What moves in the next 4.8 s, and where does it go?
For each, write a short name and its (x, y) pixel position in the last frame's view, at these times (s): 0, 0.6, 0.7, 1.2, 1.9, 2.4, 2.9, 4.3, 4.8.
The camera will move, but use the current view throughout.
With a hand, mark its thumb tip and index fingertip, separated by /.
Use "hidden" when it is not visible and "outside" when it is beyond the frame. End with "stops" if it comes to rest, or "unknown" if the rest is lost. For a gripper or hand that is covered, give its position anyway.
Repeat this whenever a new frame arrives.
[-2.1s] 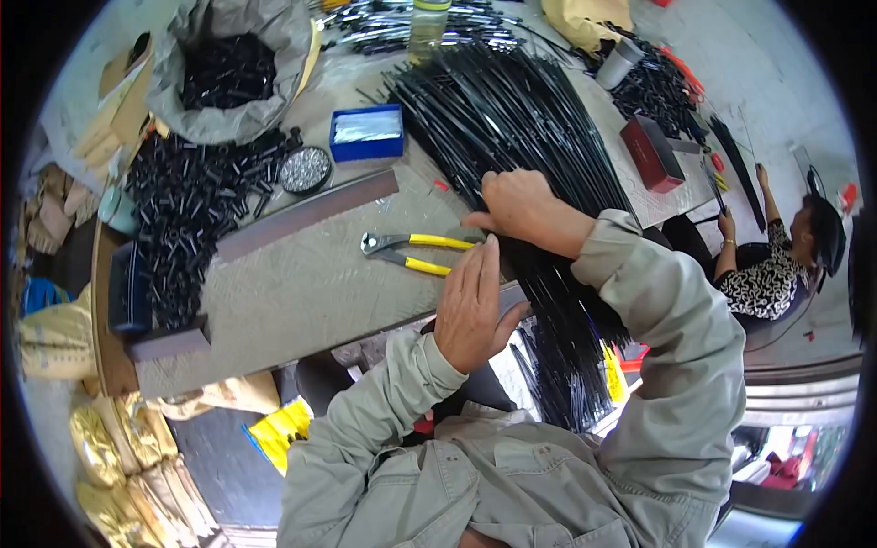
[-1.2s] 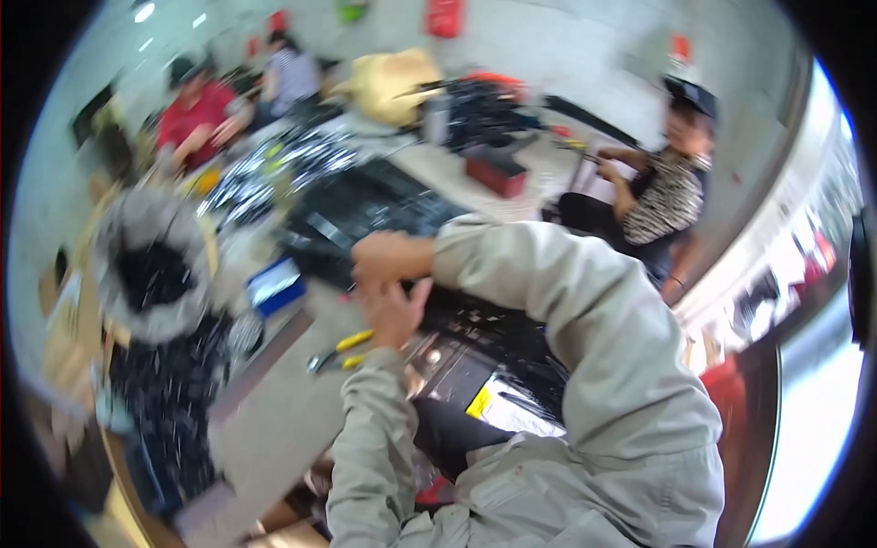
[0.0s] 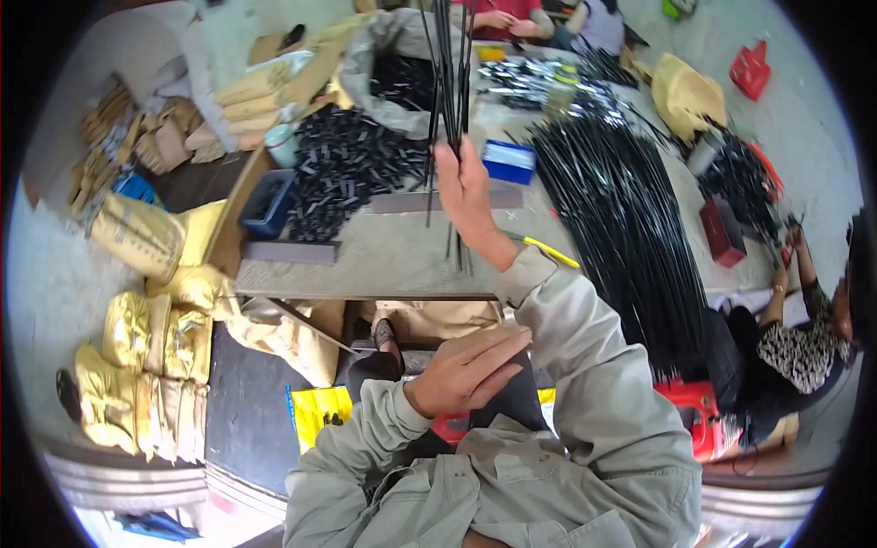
bundle of black umbrella ribs: (452, 137) (402, 198) (400, 206) (398, 215) (412, 200) (447, 174) (395, 183) (388, 150) (387, 178)
left hand: (513, 371)/(525, 336) (405, 150)/(425, 163) (381, 140)/(405, 147) (382, 155)/(412, 153) (410, 160)/(430, 151) (448, 142)/(455, 144) (403, 163)/(422, 158) (387, 134)/(420, 135) (375, 151)/(407, 153)
right hand: (442, 146)/(438, 148) (415, 240)/(429, 206) (432, 261)/(426, 226) (634, 196)/(635, 193) (614, 135)/(618, 140) (459, 147)/(460, 144) (480, 161)/(475, 186) (472, 147)/(470, 162) (453, 165)/(450, 176)

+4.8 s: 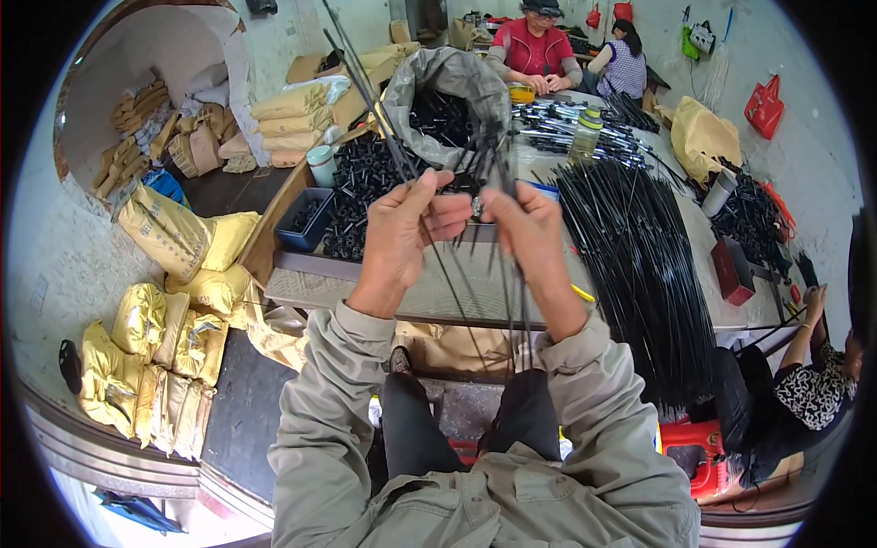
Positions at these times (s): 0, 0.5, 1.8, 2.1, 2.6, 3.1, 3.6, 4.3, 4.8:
bundle of black umbrella ribs: (432, 199) (468, 206) (413, 280) (423, 275) (432, 291) (437, 294) (452, 286) stops
thin silver wire: hidden hidden hidden hidden hidden hidden hidden (538, 190) (468, 222)
left hand: (424, 173)/(450, 180) (439, 172)/(473, 180) (409, 248)/(411, 235) (424, 262)/(430, 248) (435, 220)/(451, 192) (448, 340)/(462, 284) (454, 330)/(469, 280) (454, 323)/(467, 278) (456, 329)/(462, 277)
right hand: (490, 192)/(487, 202) (468, 205)/(472, 219) (449, 311)/(433, 312) (450, 336)/(433, 332) (442, 351)/(435, 347) (444, 362)/(440, 350) (512, 241)/(514, 237) (546, 186)/(544, 188) (482, 221)/(476, 219)

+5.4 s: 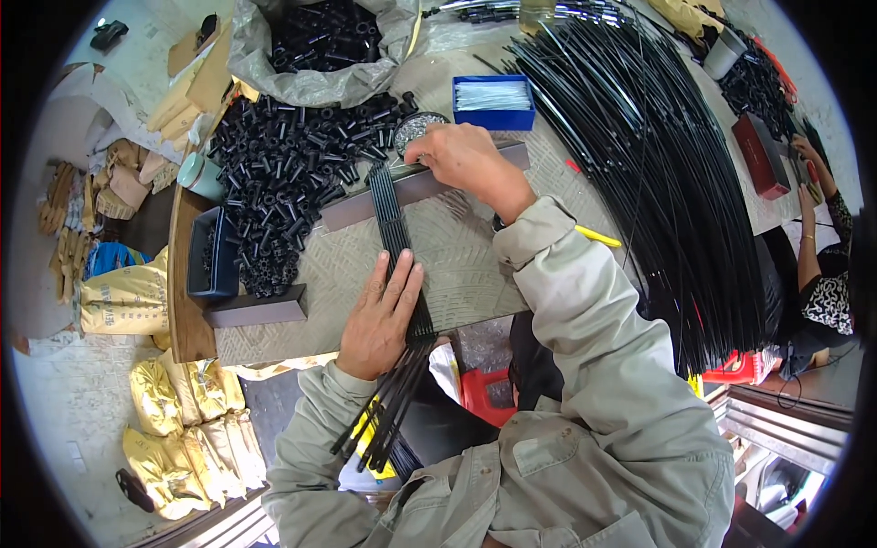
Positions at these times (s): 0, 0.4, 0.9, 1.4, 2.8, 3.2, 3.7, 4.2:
bundle of black umbrella ribs: (404, 274) (406, 276) (409, 280) (409, 279) (412, 294) stops
thin silver wire: (404, 167) (400, 165) (395, 169) (391, 168) (391, 181) (404, 174) stops
left hand: (438, 336)/(419, 268) (436, 327)/(418, 264) (446, 339)/(422, 263) (447, 339)/(426, 266) (455, 356)/(422, 279) unknown

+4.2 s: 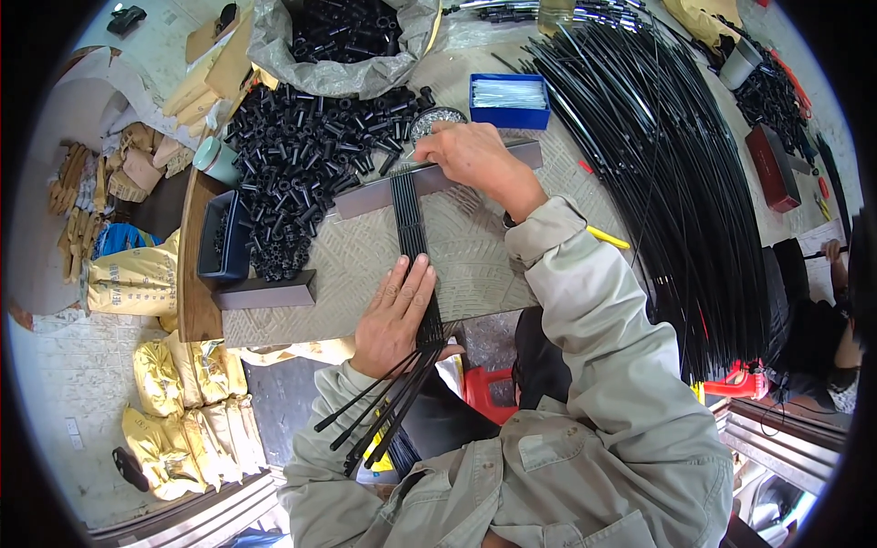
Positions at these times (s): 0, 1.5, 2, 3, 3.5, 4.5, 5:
bundle of black umbrella ribs: (419, 281) (427, 272) (420, 321) (412, 400) (410, 388) (396, 410) (428, 354)
thin silver wire: (414, 167) (392, 169) (392, 169) (392, 169) (392, 169) (392, 169) hidden
thin silver wire: hidden (503, 62) (493, 98) (418, 361) (407, 353) (367, 405) hidden
left hand: (460, 345)/(432, 271) (447, 315)/(440, 259) (434, 367)/(419, 274) (415, 368)/(424, 334) (406, 350)/(416, 319) (437, 381)/(415, 326) (458, 324)/(454, 291)
right hand: (434, 154)/(429, 156) (522, 70)/(523, 71) (525, 273)/(517, 259) (487, 346)/(435, 364) (481, 344)/(428, 355) (411, 392)/(364, 407) (493, 487)/(480, 487)

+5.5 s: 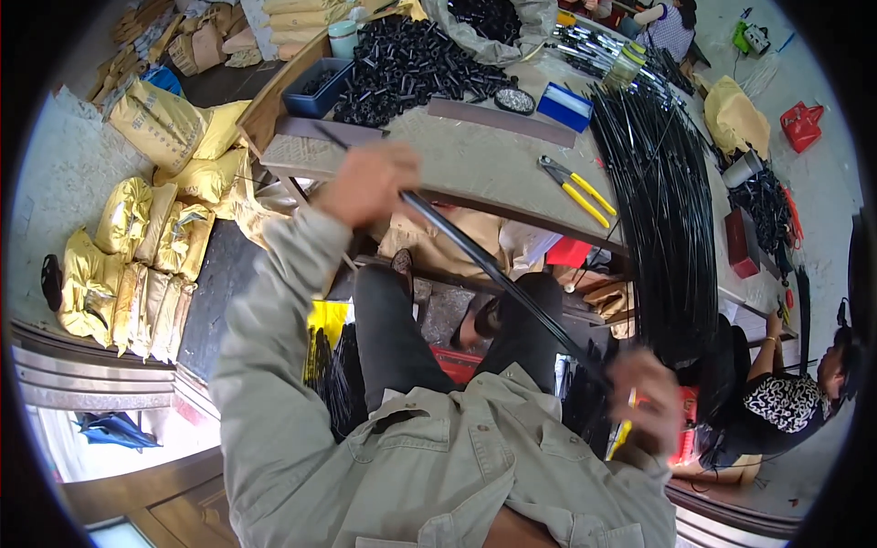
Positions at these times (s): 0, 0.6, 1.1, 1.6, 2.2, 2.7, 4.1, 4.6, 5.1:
bundle of black umbrella ribs: (486, 263) (472, 273) (449, 312) (458, 255) (450, 271) (447, 280) (454, 311) (463, 294) (491, 332)
thin silver wire: hidden hidden (462, 303) (459, 275) (456, 245) hidden (454, 250) (454, 244) (479, 258)
thin silver wire: hidden hidden hidden hidden (453, 240) hidden (453, 242) (456, 236) (494, 255)
black plastic umbrella runner: hidden hidden hidden hidden hidden hidden (479, 85) (487, 124) (515, 229)
black plastic tubular umbrella notch: hidden hidden hidden hidden (469, 14) (422, 70) hidden (514, 139) (546, 221)
black plastic tubular pieces: hidden hidden hidden hidden (468, 14) (418, 71) (434, 118) stops
left hand: (413, 225)/(406, 192) (471, 320)/(477, 302) (462, 296)/(477, 302) (415, 239)/(482, 264) (460, 241)/(467, 256) (451, 238)/(460, 258) (464, 246)/(474, 262) (468, 241)/(477, 251) (482, 254)/(496, 264)
right hand: (610, 401)/(615, 389) (456, 341)/(449, 333) (465, 349)/(451, 338) (496, 24)/(492, 13) (468, 20)/(467, 7) (416, 73)/(414, 66) (475, 88)/(481, 83) (484, 128)/(486, 106) (518, 224)/(509, 212)

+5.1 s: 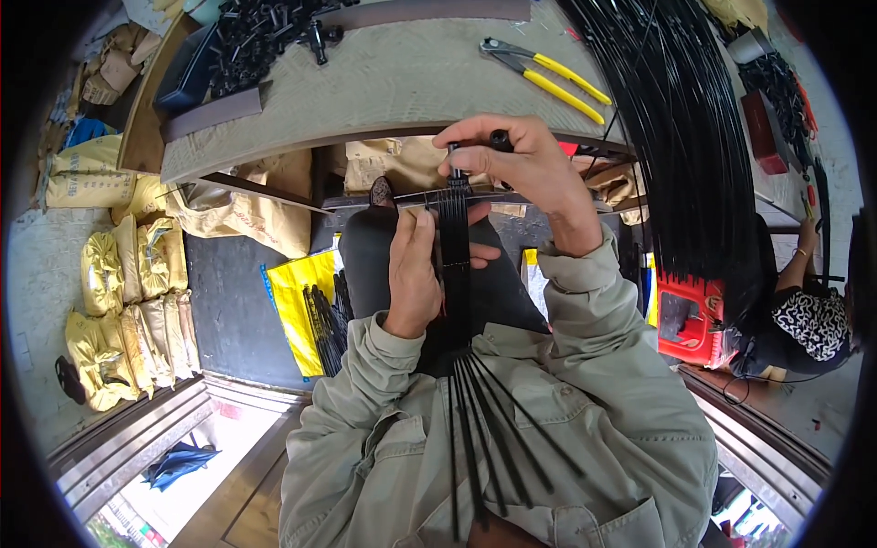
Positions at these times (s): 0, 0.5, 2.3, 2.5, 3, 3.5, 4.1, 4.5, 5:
bundle of black umbrella ribs: (458, 308) (475, 321) (464, 326) (466, 324) (466, 322) (462, 321) (452, 321) stops
thin silver wire: (432, 192) (490, 231) (488, 226) (485, 224) (481, 218) (475, 219) (447, 217) (443, 217) (427, 229)
thin silver wire: (438, 201) (490, 242) (489, 236) (486, 234) (482, 228) (476, 231) (441, 231) (435, 231) (431, 240)
black plastic umbrella runner: (455, 164) (449, 196) (443, 193) (441, 198) (443, 215) (434, 213) (409, 222) (397, 223) (391, 232)
black plastic tubular umbrella notch: (500, 142) (496, 170) (496, 178) (494, 179) (494, 184) (488, 178) (483, 208) (479, 227) (475, 249)
left hand: (419, 207)/(446, 211) (465, 256)/(454, 227) (464, 254)/(444, 219) (461, 251)/(442, 221) (457, 248)/(441, 229) (445, 250)/(434, 223) (423, 253)/(401, 228) (418, 254)/(393, 230) (401, 265)/(378, 239)
right hand: (457, 157)/(441, 142) (453, 178)/(433, 173) (454, 181)/(431, 172) (453, 181)/(431, 175) (453, 202)/(432, 198) (446, 191)/(423, 189) (483, 210)/(462, 204) (481, 212)/(464, 202) (423, 264)/(416, 248)

